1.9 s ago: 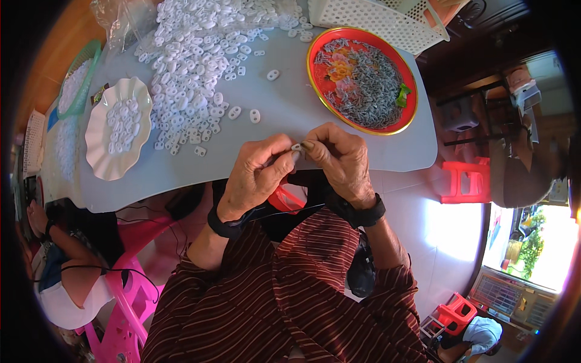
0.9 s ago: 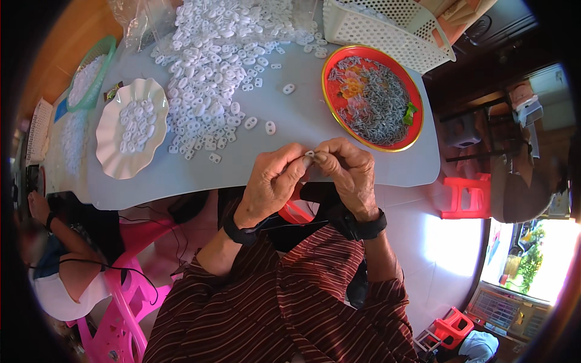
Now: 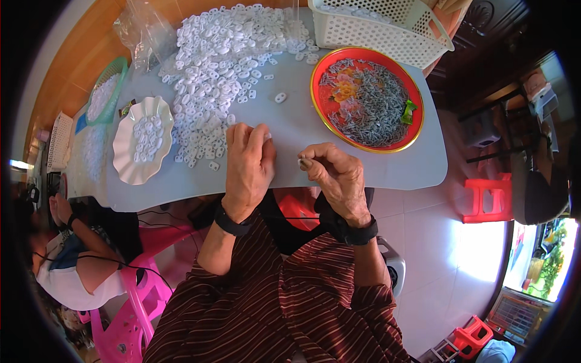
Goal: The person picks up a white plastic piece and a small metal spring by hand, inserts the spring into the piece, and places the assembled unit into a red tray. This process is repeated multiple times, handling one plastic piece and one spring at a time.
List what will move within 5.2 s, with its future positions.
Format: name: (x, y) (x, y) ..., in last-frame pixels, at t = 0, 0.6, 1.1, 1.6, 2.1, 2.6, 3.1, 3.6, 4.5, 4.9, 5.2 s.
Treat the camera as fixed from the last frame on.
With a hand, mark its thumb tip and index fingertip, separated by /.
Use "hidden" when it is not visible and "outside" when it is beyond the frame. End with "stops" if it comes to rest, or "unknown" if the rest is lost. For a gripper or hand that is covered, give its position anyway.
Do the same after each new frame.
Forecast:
white oval plastic shell: (268, 135) (279, 143) (290, 150) (289, 149) (297, 153) (295, 160) (294, 164) (293, 164) (284, 153) (287, 153) (295, 161)
left hand: (266, 141)/(266, 132) (295, 156)/(293, 148) (282, 147)/(288, 153) (283, 145)/(284, 154) (291, 152)/(286, 158) (285, 153)/(283, 162) (286, 159)/(290, 162) (283, 157)/(289, 165) (276, 152)/(276, 152) (278, 155)/(278, 161) (282, 153)/(287, 159)
right hand: (304, 161)/(306, 159) (307, 151)/(301, 148) (310, 155)/(307, 150) (298, 163)/(302, 150) (300, 164)/(298, 146) (290, 177)/(296, 152) (290, 178)/(300, 161) (286, 176)/(295, 161) (290, 163)/(296, 151) (292, 161)/(295, 151) (297, 168)/(301, 155)

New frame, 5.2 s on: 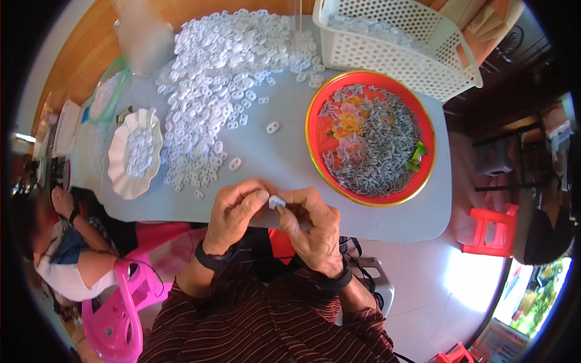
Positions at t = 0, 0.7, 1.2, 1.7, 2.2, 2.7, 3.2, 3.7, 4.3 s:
small white plastic plate: (199, 193) (199, 193) (199, 193) (199, 193) (200, 192) (201, 191) (203, 190) (248, 201) (260, 196)
small metal spring: hidden hidden hidden hidden (266, 173) hidden hidden hidden (267, 196)
left hand: (263, 192)/(270, 196) (278, 198)/(279, 197) (277, 201)/(278, 202) (279, 202)/(280, 200) (204, 192)/(199, 186) (200, 196)/(199, 183) (198, 195)/(196, 190) (240, 201)/(246, 198) (253, 197)/(258, 193)
right hand: (279, 209)/(284, 197) (405, 40)/(402, 38) (358, 109)/(360, 107) (338, 110)/(344, 104) (271, 176)/(269, 167) (284, 182)/(281, 178) (283, 183)/(284, 181) (279, 181)/(277, 172) (273, 195)/(271, 181)

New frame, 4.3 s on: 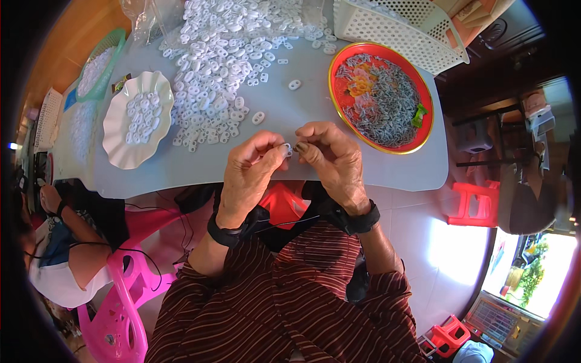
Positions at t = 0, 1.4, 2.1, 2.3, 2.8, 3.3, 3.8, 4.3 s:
small white plastic plate: (288, 150) (297, 153) (295, 150) (295, 147) (295, 147) (298, 141) (299, 150) (300, 149)
white oval plastic shell: (258, 117) (258, 117) (258, 117) (258, 117) (258, 117) (258, 117) (258, 117) (279, 118)
left hand: (283, 149)/(286, 146) (292, 153)/(296, 154) (291, 151)/(293, 152) (293, 150)/(292, 153) (295, 152)/(294, 154) (285, 146)/(283, 139) (257, 131)/(259, 116) (274, 129)/(273, 121)
right hand: (302, 147)/(301, 133) (300, 149)/(304, 151) (303, 143)/(302, 145) (302, 145)/(302, 143) (300, 145)/(303, 145) (301, 141)/(304, 140) (300, 147)/(301, 146) (301, 148)/(302, 145)

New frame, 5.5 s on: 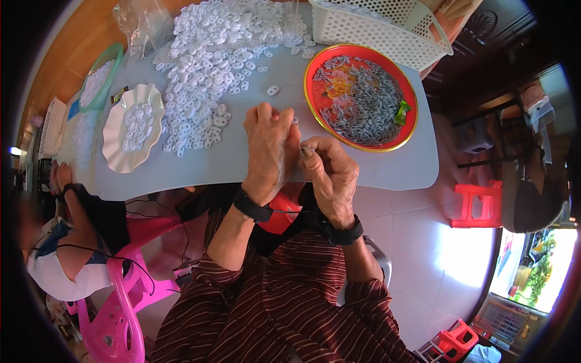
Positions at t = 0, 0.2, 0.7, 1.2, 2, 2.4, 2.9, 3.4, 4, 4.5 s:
small white plastic plate: (305, 150) (305, 152) (278, 153) (280, 152) (284, 154) (284, 156) (281, 161) (281, 163) hidden hidden
white oval plastic shell: (295, 121) (287, 130) (261, 139) (265, 141) (278, 145) (280, 148) (279, 154) (278, 158) (277, 155) (274, 153)
left hand: (290, 132)/(290, 119) (282, 136)/(282, 128) (261, 131)/(269, 137) (266, 133)/(272, 142) (276, 141)/(277, 149) (276, 140)/(278, 153) (274, 144)/(271, 157) (276, 150)/(279, 161) (273, 152)/(270, 165) (276, 148)/(273, 158)
right hand: (304, 152)/(305, 148) (304, 151)/(305, 149) (283, 153)/(284, 137) (284, 156)/(287, 137) (285, 157)/(292, 138) (277, 165)/(286, 140) (273, 170)/(283, 147) (272, 172)/(285, 157) (280, 163)/(283, 149) (291, 158)/(284, 147)

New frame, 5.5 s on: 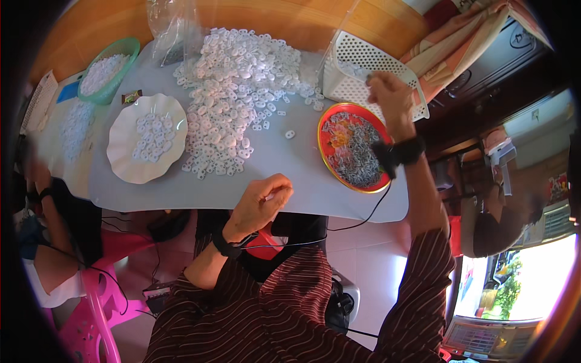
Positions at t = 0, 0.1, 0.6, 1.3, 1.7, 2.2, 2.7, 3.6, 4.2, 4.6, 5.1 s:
small white plastic plate: hidden hidden hidden (269, 166) (271, 164) (272, 169) (282, 173) (284, 175) (289, 181) stops
left hand: (287, 191)/(284, 194) (292, 192)/(289, 195) (289, 191)/(287, 192) (271, 188)/(269, 187) (262, 174)/(263, 174) (271, 171)/(272, 174) (281, 172)/(282, 175) (279, 171)/(288, 176) (286, 179)/(294, 183) (288, 182)/(292, 185) (293, 181)/(297, 184)
right hand: (363, 88)/(361, 86) (372, 73)/(378, 71) (264, 124)/(264, 116) (277, 167)/(277, 160) (282, 169)/(282, 169) (284, 173)/(280, 175) (288, 173)/(287, 173) (338, 163)/(339, 158) (334, 155)/(339, 154) (313, 169)/(310, 163) (306, 179)/(304, 173)

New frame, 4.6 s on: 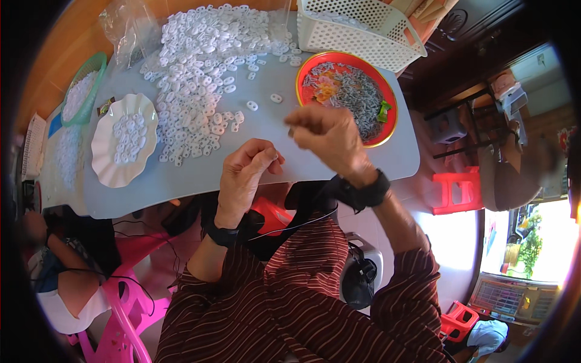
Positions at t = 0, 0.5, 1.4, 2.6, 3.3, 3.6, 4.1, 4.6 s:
small metal spring: (290, 132) (285, 144) (285, 149) (286, 150) (286, 152) hidden hidden hidden
right hand: (296, 131)/(293, 125) (291, 144)/(287, 137) (288, 152)/(290, 135) (291, 151)/(291, 134) (289, 151)/(291, 149) (288, 150)/(293, 150) (289, 161)/(284, 143) (284, 159)/(287, 151)

